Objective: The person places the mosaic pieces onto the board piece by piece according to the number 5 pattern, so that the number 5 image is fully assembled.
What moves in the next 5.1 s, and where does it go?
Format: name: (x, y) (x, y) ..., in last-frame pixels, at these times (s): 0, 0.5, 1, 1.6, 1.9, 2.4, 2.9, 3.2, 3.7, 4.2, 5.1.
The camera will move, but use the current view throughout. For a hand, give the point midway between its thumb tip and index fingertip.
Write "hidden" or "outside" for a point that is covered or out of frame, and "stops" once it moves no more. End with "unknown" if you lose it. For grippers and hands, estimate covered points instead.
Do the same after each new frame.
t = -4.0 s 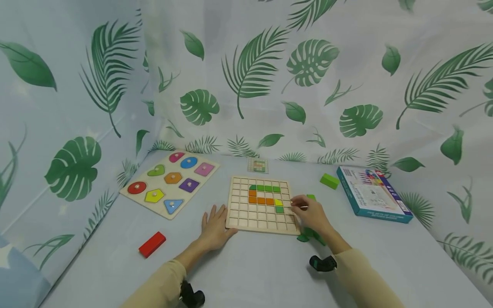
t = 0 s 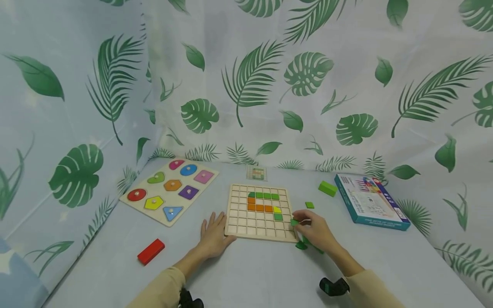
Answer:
dark green square tile: (295, 222) (280, 224) stops
dark green quarter-circle tile: (301, 246) (301, 246) (301, 246) (301, 246) (301, 246) (301, 246) (301, 246) (300, 243) (300, 243) (289, 233) (280, 231)
right hand: (301, 220) (288, 221) (287, 220) (299, 213) (307, 218) (309, 224) (308, 236) (306, 243) (305, 243) (296, 230) (286, 229)

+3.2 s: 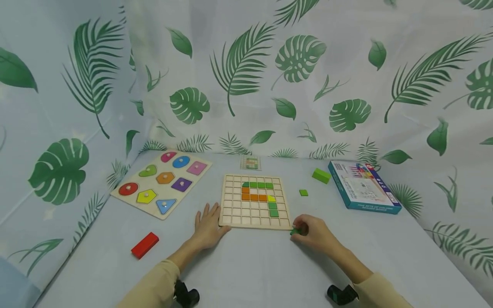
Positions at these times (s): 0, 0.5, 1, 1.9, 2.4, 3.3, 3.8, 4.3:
dark green quarter-circle tile: (294, 232) (295, 232) (284, 222) (274, 220) stops
right hand: (300, 231) (299, 232) (290, 220) (280, 219) (282, 214) (306, 208) (309, 216) (307, 222)

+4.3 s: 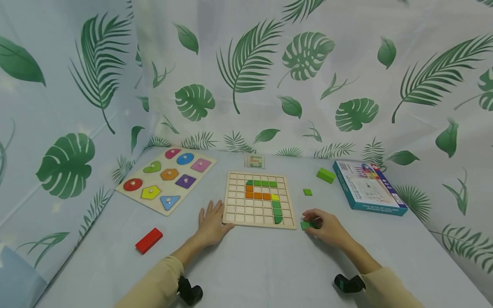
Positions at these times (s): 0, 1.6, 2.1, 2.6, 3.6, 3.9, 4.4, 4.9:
dark green square tile: (306, 225) (274, 217) (270, 218) stops
right hand: (311, 222) (281, 214) (277, 217) (276, 215) (308, 221) (315, 226) (322, 229) (326, 228)

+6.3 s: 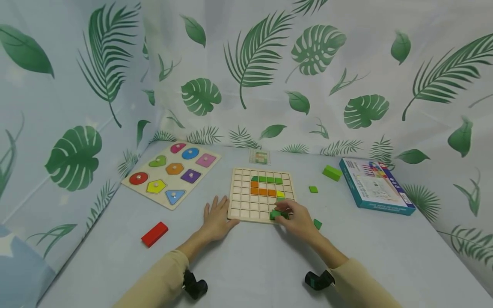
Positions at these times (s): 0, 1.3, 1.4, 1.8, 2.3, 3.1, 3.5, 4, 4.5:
dark green square tile: (275, 214) (265, 215) stops
dark green quarter-circle tile: (317, 224) (317, 224) (317, 224) (317, 224) (318, 222) (319, 220) (319, 219) (307, 214) (290, 209)
right hand: (283, 211) (272, 210) (271, 210) (271, 209) (294, 207) (320, 216) (324, 216) (312, 210) (296, 207)

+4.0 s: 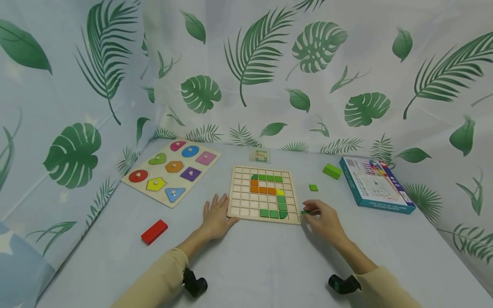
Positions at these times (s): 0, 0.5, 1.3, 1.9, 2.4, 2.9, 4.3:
dark green quarter-circle tile: (307, 212) (290, 208) (278, 209) (263, 209) (256, 211) stops
right hand: (312, 209) (296, 206) (282, 206) (269, 205) (262, 209) (259, 210) (295, 189)

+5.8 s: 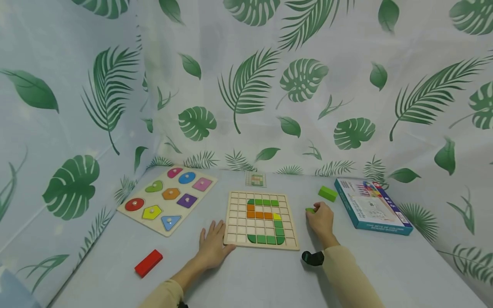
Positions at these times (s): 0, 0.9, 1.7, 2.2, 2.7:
light green square tile: (310, 210) (290, 206) (261, 219) (252, 229) (250, 229)
right hand: (319, 209) (299, 204) (270, 215) (260, 224) (258, 225)

